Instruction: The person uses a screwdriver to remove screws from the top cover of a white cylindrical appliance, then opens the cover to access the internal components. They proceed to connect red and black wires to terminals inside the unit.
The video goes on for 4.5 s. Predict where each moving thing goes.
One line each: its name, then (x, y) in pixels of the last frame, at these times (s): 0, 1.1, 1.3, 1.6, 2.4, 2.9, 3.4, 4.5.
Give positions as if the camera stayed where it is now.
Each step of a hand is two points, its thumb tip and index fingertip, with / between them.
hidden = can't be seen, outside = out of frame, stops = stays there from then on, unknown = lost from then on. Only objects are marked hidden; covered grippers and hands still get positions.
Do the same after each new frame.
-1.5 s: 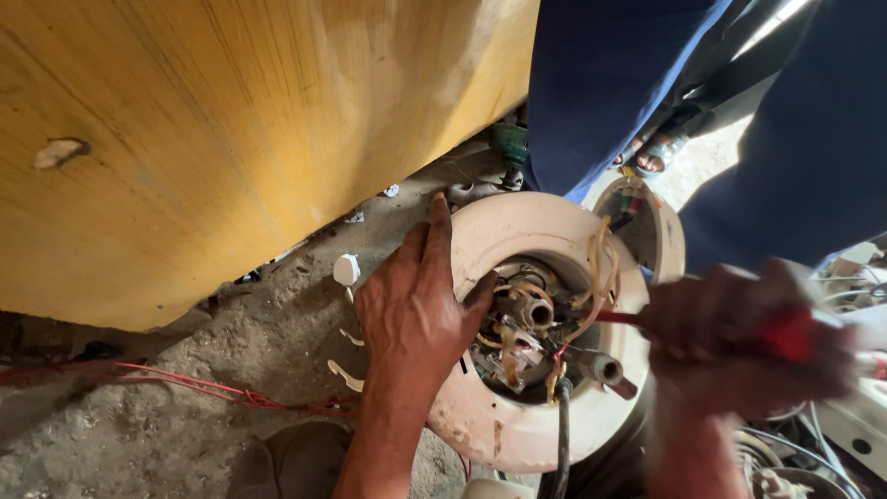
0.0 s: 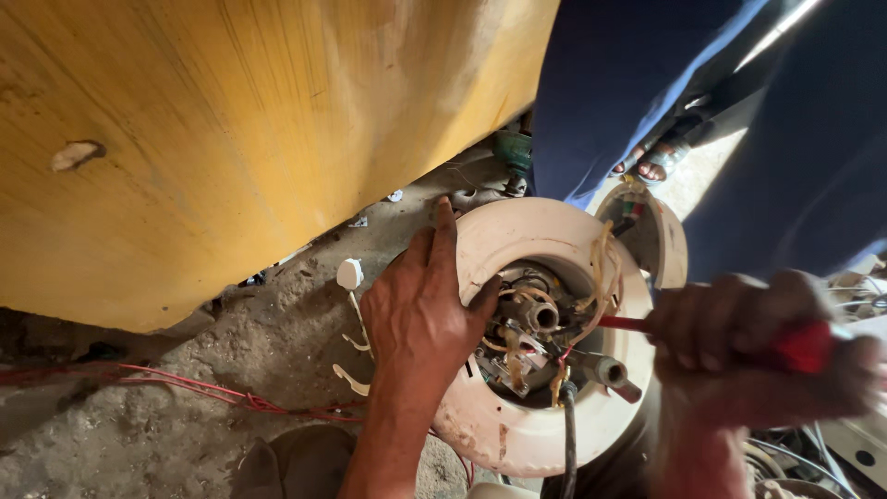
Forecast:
white cylindrical water heater: (538, 337) (535, 337) (535, 336) (537, 338) (538, 338) (533, 335) (534, 338) (590, 383)
red-handled screwdriver: (776, 344) (768, 344) (770, 338) (773, 337) (768, 336) (774, 341) (826, 374) outside
left hand: (495, 284)/(441, 196) (495, 283)/(438, 194) (493, 285)/(435, 200) (495, 289)/(435, 200) (495, 282)/(439, 198) (496, 285)/(435, 197) (496, 289)/(430, 197) (553, 303)/(478, 229)
right hand: outside/(762, 348) (883, 357)/(735, 355) outside/(746, 352) outside/(755, 354) outside/(752, 352) (884, 347)/(766, 335) (883, 347)/(733, 350) (832, 383)/(810, 374)

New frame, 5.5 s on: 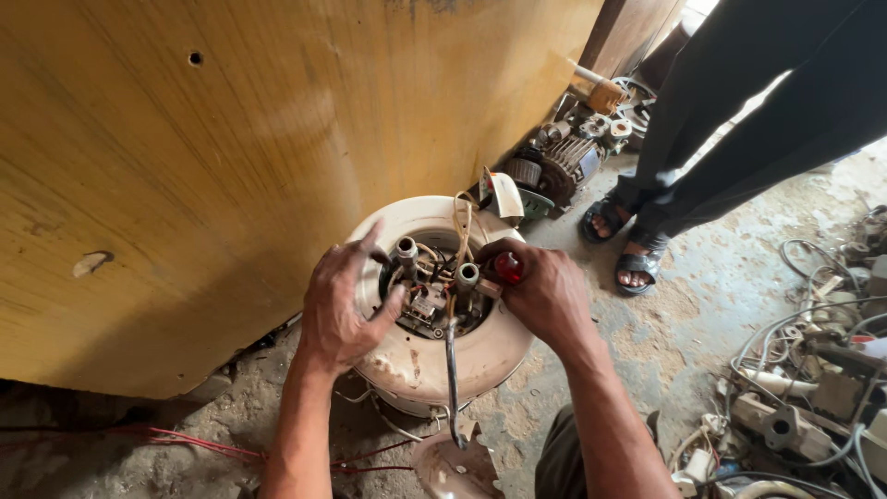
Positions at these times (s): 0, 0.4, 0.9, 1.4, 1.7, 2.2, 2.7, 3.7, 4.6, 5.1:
white cylindrical water heater: (441, 305) (430, 288) (413, 274) (379, 259) (365, 254) (363, 252) (368, 251) (381, 261) (459, 304) (459, 304)
red-handled screwdriver: (507, 265) (513, 259) (517, 256) (522, 250) (521, 251) (523, 251) (527, 254) (524, 247) (541, 433) (541, 433)
left hand: (397, 292)/(376, 224) (402, 282)/(381, 208) (390, 267)/(367, 185) (352, 257)/(334, 179) (328, 239)/(332, 180) (343, 251)/(324, 179) (350, 256)/(323, 172) (330, 231)/(307, 190) (282, 273)/(268, 244) (173, 482)/(160, 456)
right hand: (482, 279)/(487, 261) (475, 258)/(478, 241) (458, 252)/(469, 235) (428, 242)/(443, 228) (418, 241)/(432, 224) (410, 239)/(431, 225) (420, 240)/(440, 224) (438, 237)/(452, 223) (547, 289)/(556, 280) (555, 285)/(556, 269)

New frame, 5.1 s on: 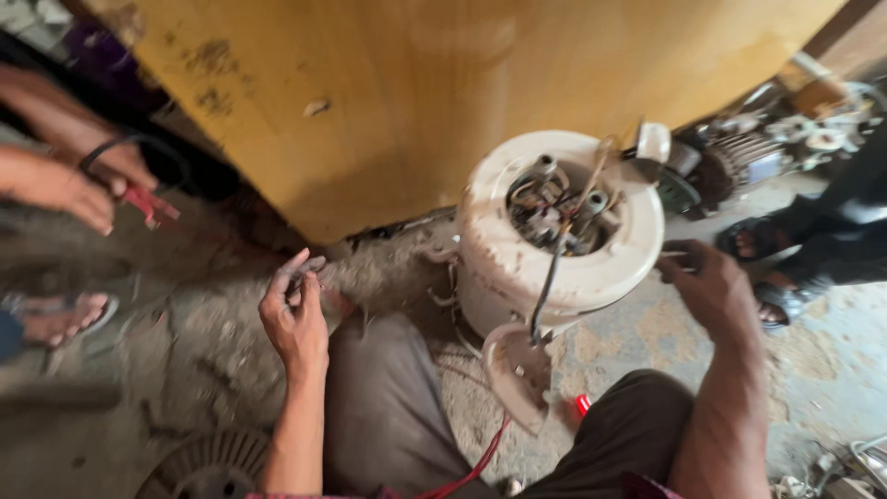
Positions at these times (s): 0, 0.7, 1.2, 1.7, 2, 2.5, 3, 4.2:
red test wire with hooked tip: hidden outside (337, 443) (332, 378) (329, 339) (454, 318) (437, 281) (365, 243)
red test wire: hidden outside (354, 454) (343, 386) (337, 352) (464, 348) (447, 307) (786, 198)
left hand: (310, 276)/(307, 256) (277, 485)/(251, 488) (309, 492)/outside unknown
right hand: (658, 258)/(666, 247) (438, 498)/(412, 467) outside (383, 454)/(383, 436) (395, 430)/(394, 410) (479, 297)/(458, 263) (443, 344)/(439, 260) (791, 217)/(776, 167)

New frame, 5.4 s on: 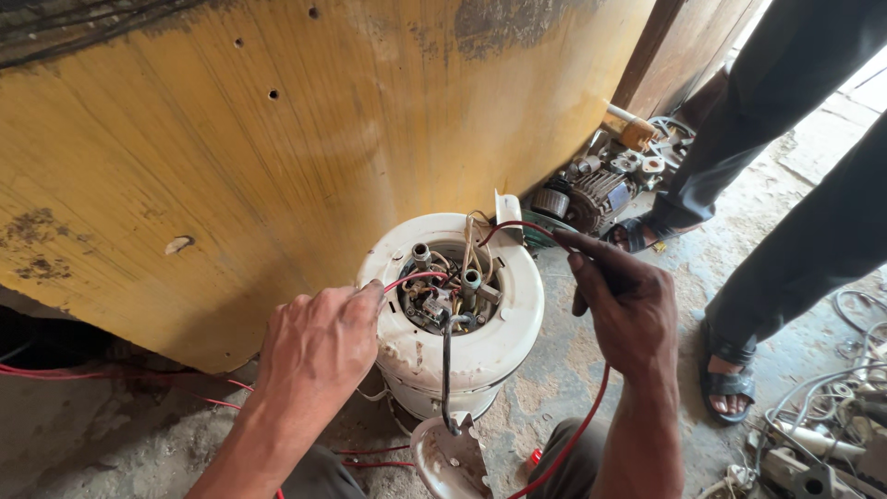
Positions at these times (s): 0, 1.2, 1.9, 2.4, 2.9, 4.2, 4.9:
red test wire: (554, 236) (512, 246) (502, 253) (502, 252) (503, 254) (557, 241) (507, 254)
left hand: (365, 307)/(372, 288) (366, 301)/(367, 289) (368, 298)/(367, 300) stops
right hand: (574, 259)/(564, 235) (532, 258)/(522, 241) (516, 258)/(507, 244) (517, 258)/(509, 244) (517, 259)/(510, 247) (578, 252)/(567, 236) (525, 260)/(516, 248)

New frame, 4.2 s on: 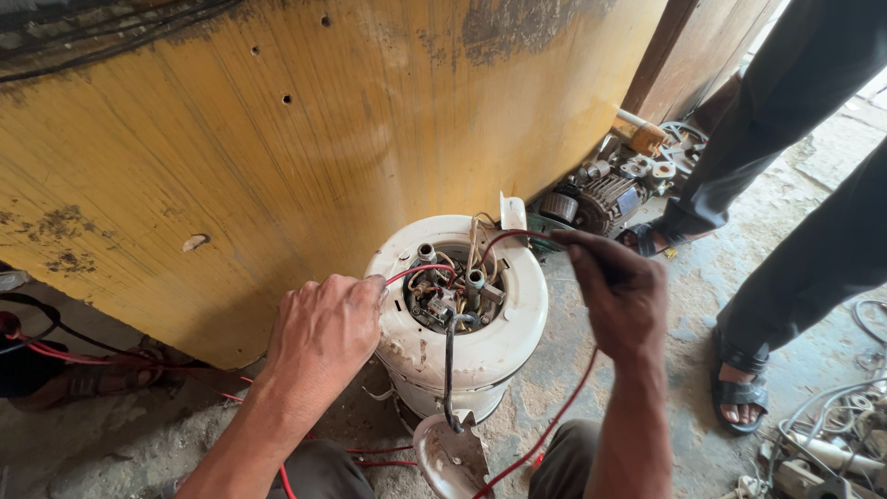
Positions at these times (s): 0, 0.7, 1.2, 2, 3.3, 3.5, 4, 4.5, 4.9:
red test wire with hooked tip: (385, 283) (383, 285) (362, 304) (334, 273) (312, 351) (322, 363) (345, 349) (360, 313) (337, 303)
red test wire: (552, 238) (503, 251) (504, 253) (501, 256) (502, 250) (500, 251) stops
left hand: (367, 293)/(368, 298) (363, 299)/(369, 297) (355, 322)/(352, 306) (332, 284)/(322, 265) (309, 363)/(307, 344) (322, 374)/(319, 359) (344, 363)/(339, 342) (358, 329)/(353, 302) (337, 313)/(328, 298)
right hand: (572, 250)/(561, 234) (521, 257)/(513, 246) (519, 259)/(511, 248) stops

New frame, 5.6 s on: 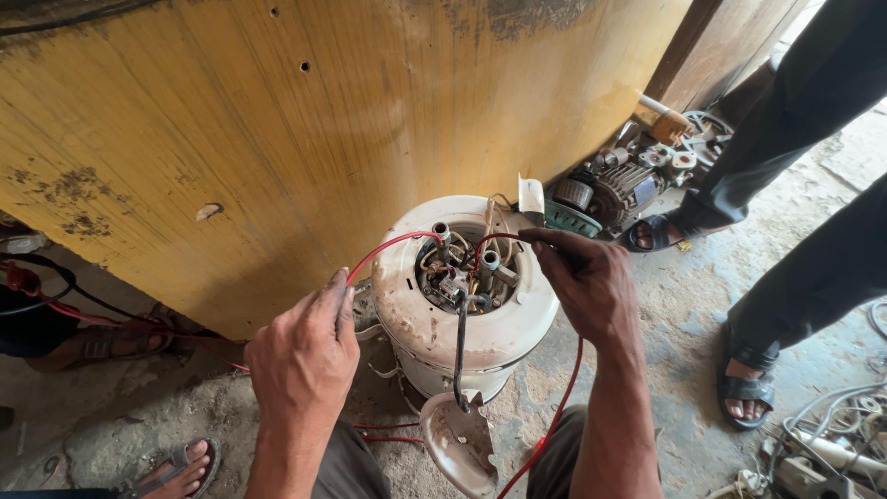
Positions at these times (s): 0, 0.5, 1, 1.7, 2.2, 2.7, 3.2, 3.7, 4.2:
red test wire with hooked tip: (348, 281) (340, 288) (331, 299) (245, 403) (204, 442) (18, 473) (56, 401) (79, 410) (87, 405)
red test wire: (521, 237) (519, 238) (531, 235) (612, 403) (269, 467) (97, 479) (126, 419) (143, 430) (149, 428)
left hand: (348, 293)/(340, 275) (342, 300)/(333, 281) (329, 310)/(331, 301) (244, 448)/(290, 455) (215, 484)/(257, 481) outside (60, 435)/(114, 437) (78, 438)/(124, 444) (86, 434)/(133, 445)
right hand: (539, 246)/(531, 232) (539, 247)/(530, 233) (550, 240)/(538, 224) (616, 497)/(618, 396) outside (498, 470)/(494, 444) (535, 386)/(536, 375) (514, 459)/(514, 444) (528, 420)/(530, 411)

